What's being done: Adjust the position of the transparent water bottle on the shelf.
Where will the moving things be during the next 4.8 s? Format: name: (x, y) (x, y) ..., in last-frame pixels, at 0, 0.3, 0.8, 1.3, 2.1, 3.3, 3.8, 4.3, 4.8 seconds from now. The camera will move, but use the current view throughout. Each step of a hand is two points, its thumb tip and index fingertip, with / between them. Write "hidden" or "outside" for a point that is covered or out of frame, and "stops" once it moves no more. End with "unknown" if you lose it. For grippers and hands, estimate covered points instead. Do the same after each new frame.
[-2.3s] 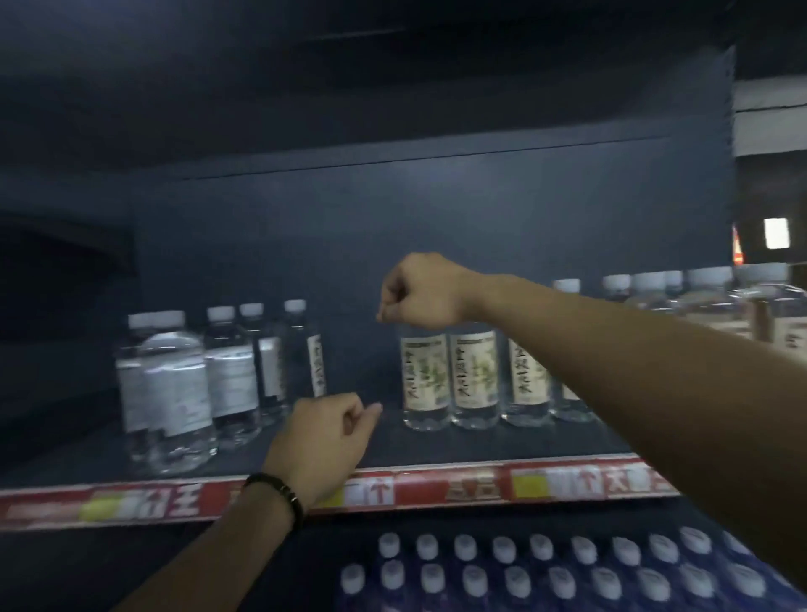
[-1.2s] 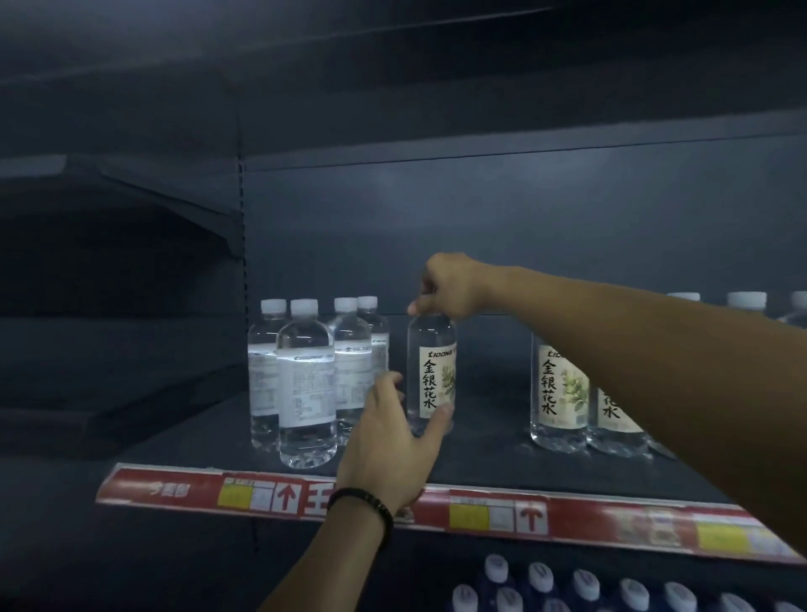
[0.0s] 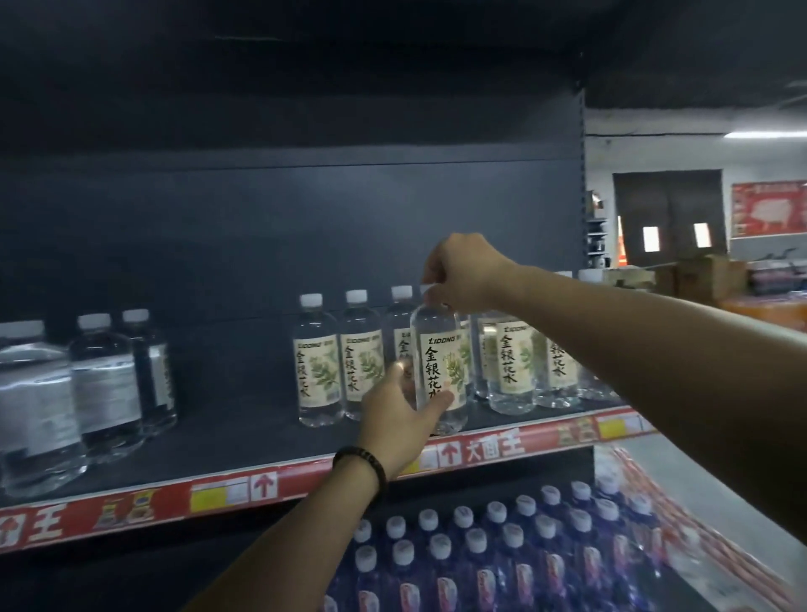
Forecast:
clear water bottle with white cap: (441, 363) (474, 359) (463, 359) (446, 369) stops
clear water bottle with white cap: (151, 372) (151, 372) (151, 372) (151, 372) (162, 374) (411, 364) (419, 367) (413, 368) (413, 368)
left hand: (449, 389)/(414, 358) (483, 381)/(451, 355) (469, 380)/(435, 351) (172, 420)/(163, 411) (173, 419)/(151, 410) (419, 391)/(395, 368) (428, 388)/(405, 366) (166, 422)/(152, 411) (95, 446)/(82, 425)
right hand: (428, 296)/(432, 289) (456, 297)/(458, 278) (439, 278)/(438, 272) (176, 339)/(177, 332) (136, 324)/(158, 317) (407, 292)/(403, 287) (404, 286)/(411, 287) (195, 333)/(196, 328) (89, 326)/(81, 314)

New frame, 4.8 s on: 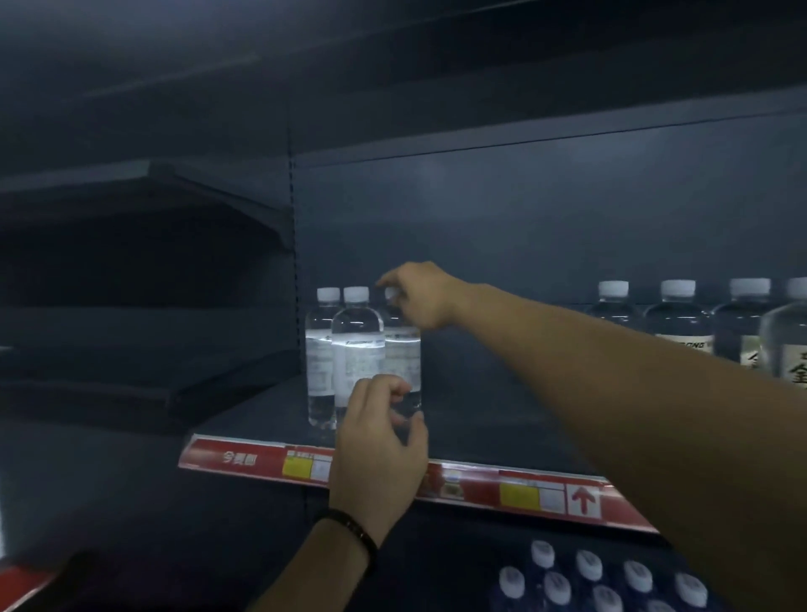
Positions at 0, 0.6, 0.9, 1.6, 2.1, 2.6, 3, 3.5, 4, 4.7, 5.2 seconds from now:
clear water bottle with white cap: (402, 353) (511, 368) (619, 377) (748, 394) stops
clear water bottle with white cap: (358, 353) (358, 353) (358, 353) (358, 353) (358, 353) (358, 353) (358, 353) (387, 366) (505, 372) (668, 390) (659, 404)
left hand: (416, 413)/(413, 391) (536, 403)/(477, 354) (641, 414)/(602, 378) (767, 447)/(705, 390) (786, 464)/(716, 400) (676, 428)/(620, 395) (386, 421)/(345, 375) (410, 413)/(371, 378) (532, 415)/(496, 381) (715, 438)/(640, 389) (690, 415)/(605, 368)
right hand: (393, 298)/(381, 286) (487, 300)/(529, 308) (584, 299)/(621, 307) (729, 298)/(725, 283) (738, 293)/(734, 280) (595, 272)/(588, 263) (379, 304)/(371, 280) (364, 297)/(386, 303) (496, 293)/(492, 291) (644, 291)/(650, 283) (607, 283)/(606, 266)

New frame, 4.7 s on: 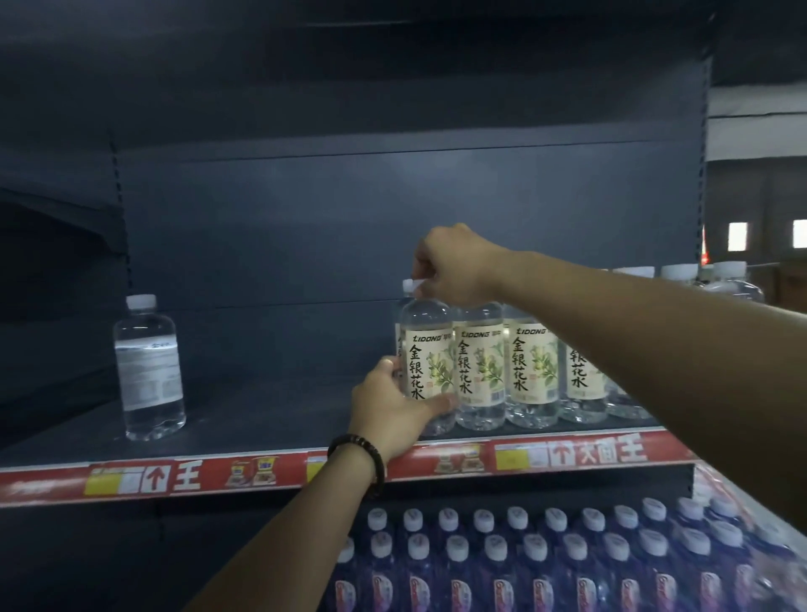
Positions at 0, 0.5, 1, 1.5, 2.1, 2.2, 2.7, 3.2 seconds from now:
clear water bottle with white cap: (149, 368) (149, 368) (149, 368) (160, 365) (262, 367) (275, 369) (350, 364) (375, 365)
left hand: (461, 399)/(421, 368) (436, 383)/(391, 353) (182, 394)/(110, 372) (197, 389)/(150, 372) (287, 388)/(260, 368) (295, 389)/(279, 369) (358, 384)/(352, 368) (381, 382)/(365, 362)
right hand: (416, 288)/(423, 281) (387, 282)/(391, 268) (185, 329)/(188, 297) (159, 306)/(161, 305) (234, 301)/(251, 296) (256, 302)/(266, 304) (340, 296)/(340, 285) (364, 290)/(365, 281)

